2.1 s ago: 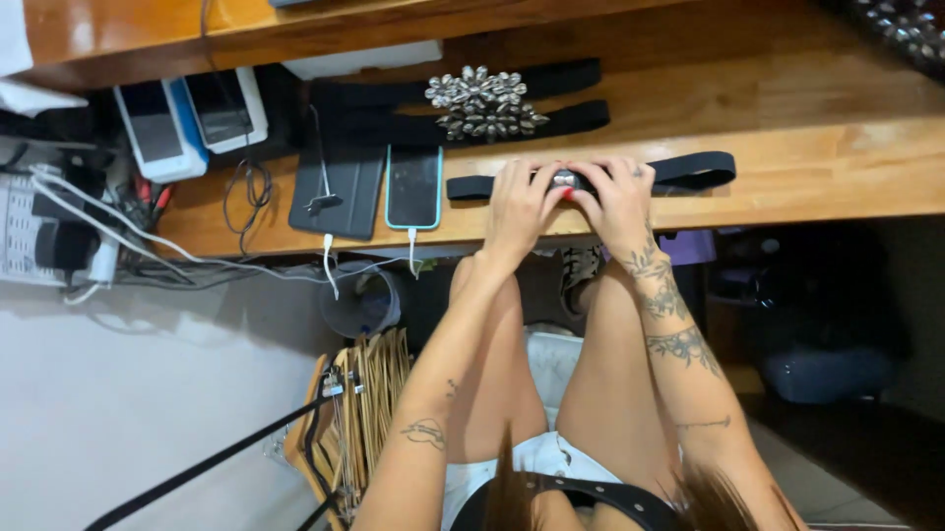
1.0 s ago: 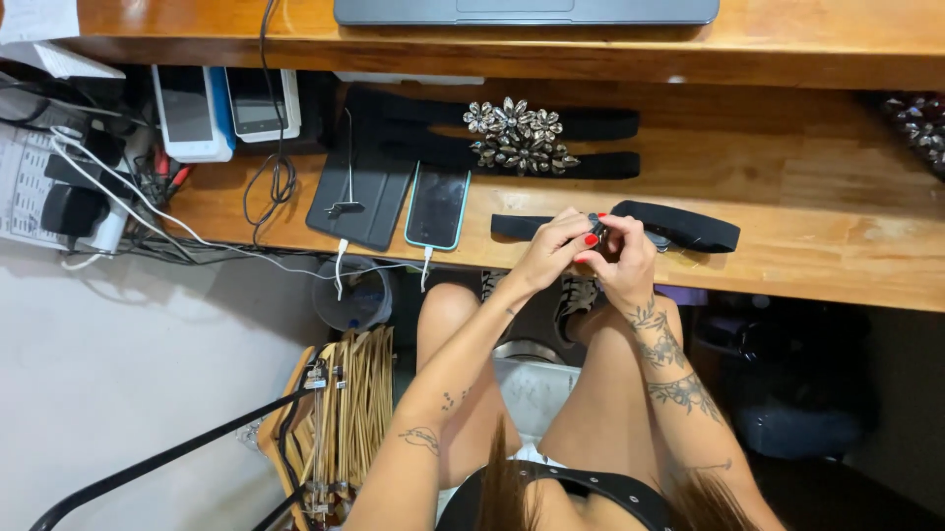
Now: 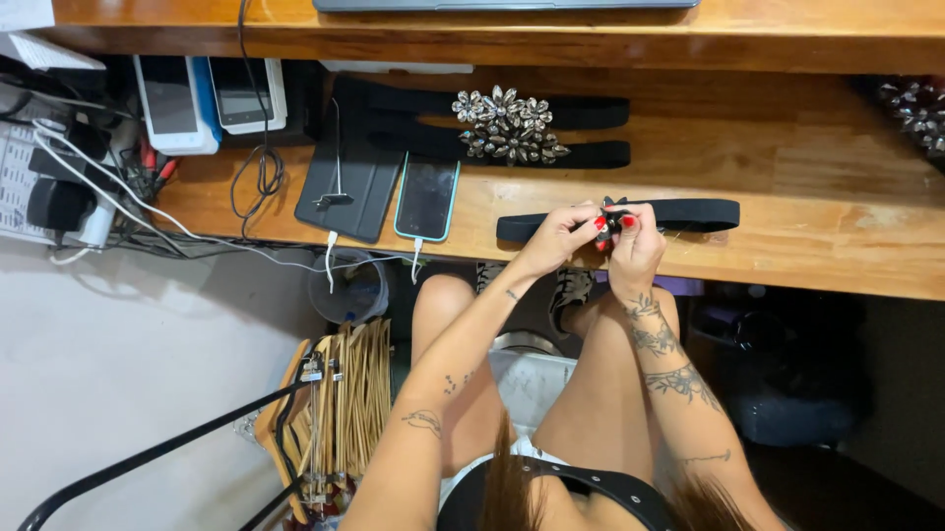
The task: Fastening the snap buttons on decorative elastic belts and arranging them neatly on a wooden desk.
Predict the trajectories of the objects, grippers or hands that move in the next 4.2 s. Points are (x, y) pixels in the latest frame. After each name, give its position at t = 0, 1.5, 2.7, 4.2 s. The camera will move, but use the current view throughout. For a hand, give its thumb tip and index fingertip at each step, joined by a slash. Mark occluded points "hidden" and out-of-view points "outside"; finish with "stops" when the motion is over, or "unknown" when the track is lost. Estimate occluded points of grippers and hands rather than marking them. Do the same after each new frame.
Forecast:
black elastic belt with clear crystal flowers: (616, 223) (620, 222) (610, 196) (608, 197)
left hand: (606, 225)/(593, 244) (599, 206)/(610, 203) (588, 151)/(607, 171) (598, 166)/(603, 175)
right hand: (634, 216)/(614, 215) (638, 206)/(657, 190) (626, 150)/(634, 143) (618, 162)/(634, 152)

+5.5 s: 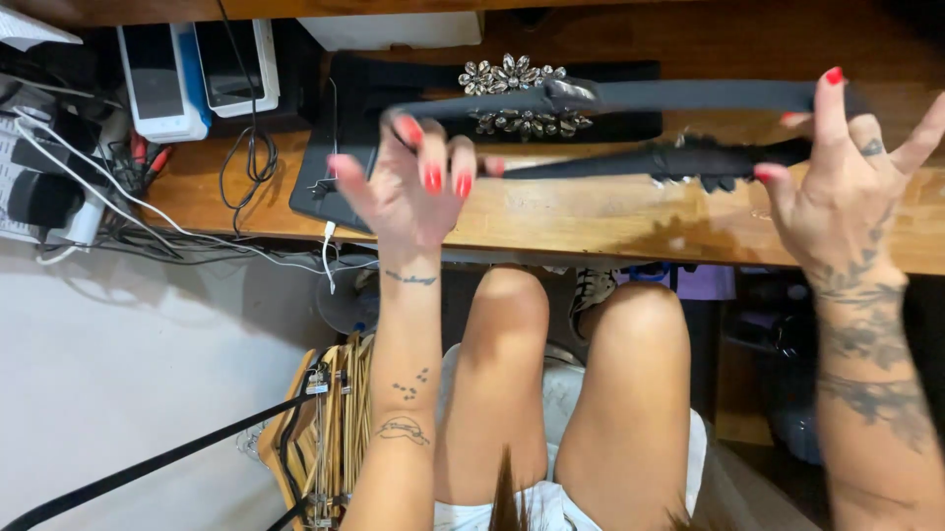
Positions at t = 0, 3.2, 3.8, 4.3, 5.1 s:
black elastic belt with clear crystal flowers: (650, 136) (514, 151) stops
black elastic belt with smoky crystal flowers: hidden (860, 176) (655, 212) (649, 191) (655, 169)
left hand: (344, 170)/(412, 109) (837, 195)/(906, 176) (626, 236)/(623, 199) (655, 202)/(639, 174) (633, 123)/(631, 165)
right hand: (753, 182)/(826, 82) (899, 263)/(891, 246) (684, 212)/(672, 191) (673, 169)/(662, 160) (629, 160)/(652, 126)

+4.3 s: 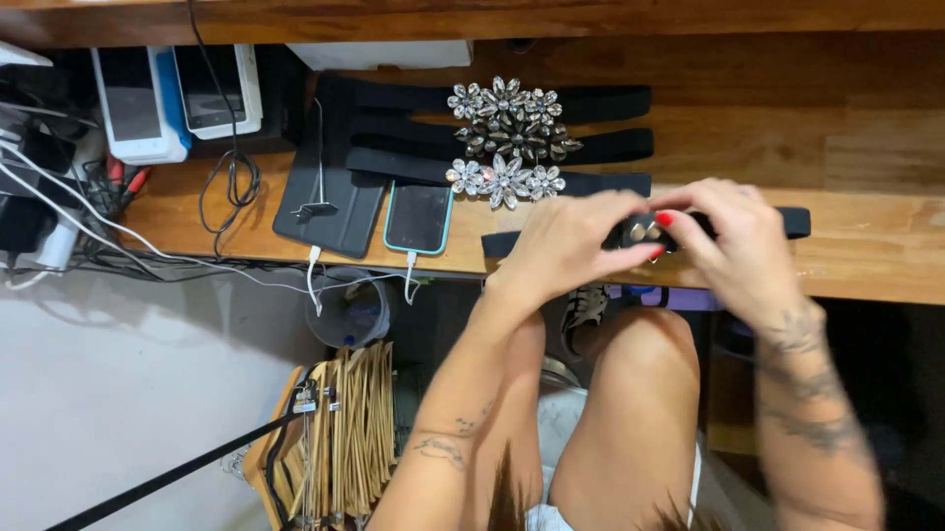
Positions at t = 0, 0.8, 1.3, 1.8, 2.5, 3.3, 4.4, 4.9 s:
black elastic belt with smoky crystal flowers: (645, 233) (652, 212) (655, 209) (655, 198) (657, 202) (662, 205) (674, 207) (671, 208)
left hand: (652, 246)/(635, 216) (628, 164)/(626, 206) (650, 172)/(635, 218) (673, 183)/(643, 201) (669, 199)/(653, 218) (673, 194)/(669, 187) (675, 196)/(674, 180) (656, 179)/(639, 202)
right hand: (670, 210)/(659, 201) (625, 206)/(647, 166) (657, 180)/(654, 178) (663, 163)/(652, 155) (704, 195)/(668, 184) (712, 165)/(726, 161) (750, 179)/(761, 161) (713, 178)/(767, 159)

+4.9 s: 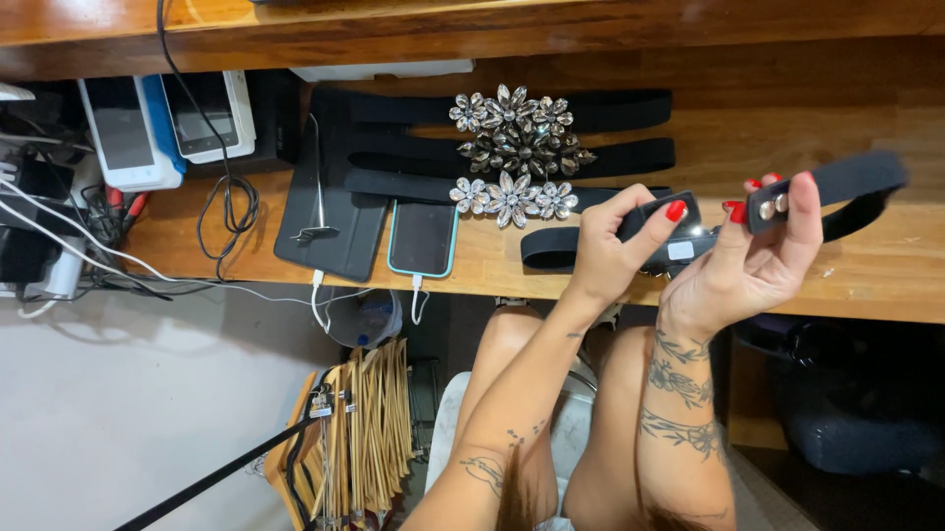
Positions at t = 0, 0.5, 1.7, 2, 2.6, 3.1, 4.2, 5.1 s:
black elastic belt with smoky crystal flowers: (694, 240) (684, 240) (674, 237) (675, 236) (671, 236) (667, 239) (666, 230) (664, 232)
left hand: (677, 210)/(658, 231) (671, 201)/(675, 199) (663, 209)/(667, 187) (660, 196)/(672, 189) (664, 211)/(664, 190) (662, 213)/(660, 202) (665, 208)/(662, 217) (666, 221)/(652, 223)
right hand: (743, 207)/(807, 189) (719, 203)/(765, 190) (682, 195)/(696, 181) (692, 191)/(694, 174) (696, 193)/(756, 182) (703, 201)/(851, 203) (689, 200)/(664, 192) (690, 203)/(669, 195)

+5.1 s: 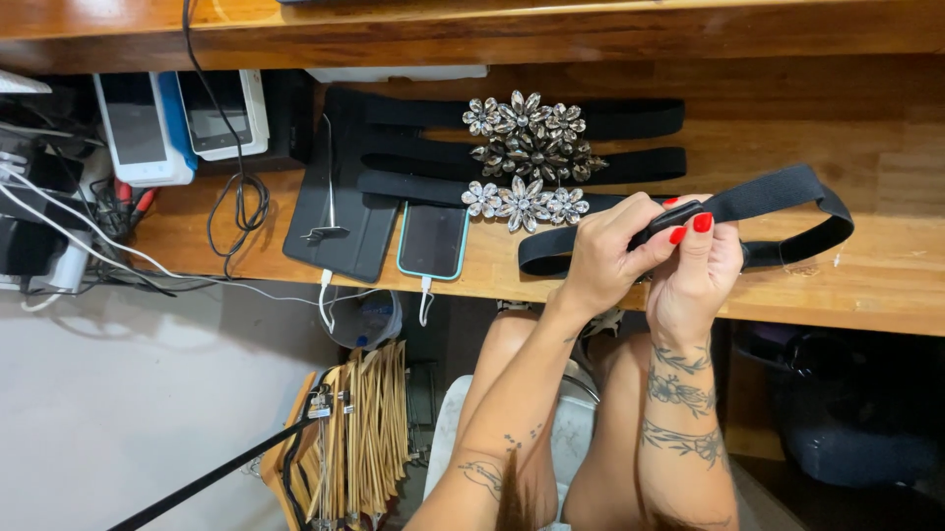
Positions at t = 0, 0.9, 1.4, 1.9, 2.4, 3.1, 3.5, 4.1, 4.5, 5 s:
black elastic belt with smoky crystal flowers: (679, 242) (682, 247) (771, 296) (584, 363) (507, 264) (502, 241) (499, 241) (565, 297) (688, 274) (704, 274)
left hand: (684, 231)/(668, 233) (686, 241)/(665, 244) (600, 364)/(590, 344) (387, 238)/(388, 201) (358, 230)/(354, 223) (379, 211)/(385, 226) (377, 213)/(329, 206) (399, 292)/(387, 286) (504, 266)/(522, 274) (624, 292)/(639, 282)
right hand: (706, 214)/(684, 205) (708, 221)/(685, 216) (909, 257)/(935, 252) (728, 409)/(720, 391) (648, 276)/(648, 268) (629, 248)/(639, 247) (642, 254)/(665, 240) (739, 272)/(751, 265) (896, 252)/(894, 268) (712, 283)/(718, 250)

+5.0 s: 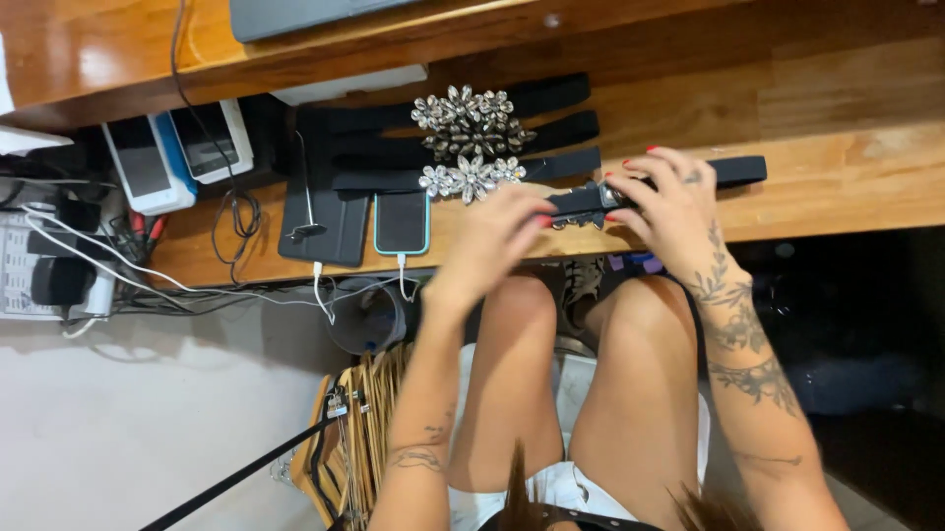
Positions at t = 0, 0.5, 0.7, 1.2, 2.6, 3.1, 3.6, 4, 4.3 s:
black elastic belt with smoky crystal flowers: (605, 198) (611, 192) (605, 182) (573, 173) (579, 173) (568, 175) (572, 174) (577, 172) (578, 166)
left hand: (541, 220)/(551, 210) (609, 195)/(612, 172) (607, 170)/(587, 179) (565, 131)/(560, 165) (562, 155)/(560, 158) (547, 128)/(559, 111) (553, 131)/(575, 114) (562, 142)/(586, 119) (561, 130)/(578, 120)
right hand: (622, 208)/(618, 179) (611, 213)/(616, 174) (611, 192)/(614, 150) (557, 134)/(571, 115) (673, 92)/(671, 75) (599, 134)/(591, 104) (592, 126)/(601, 112) (588, 132)/(594, 124) (580, 121)/(592, 82)

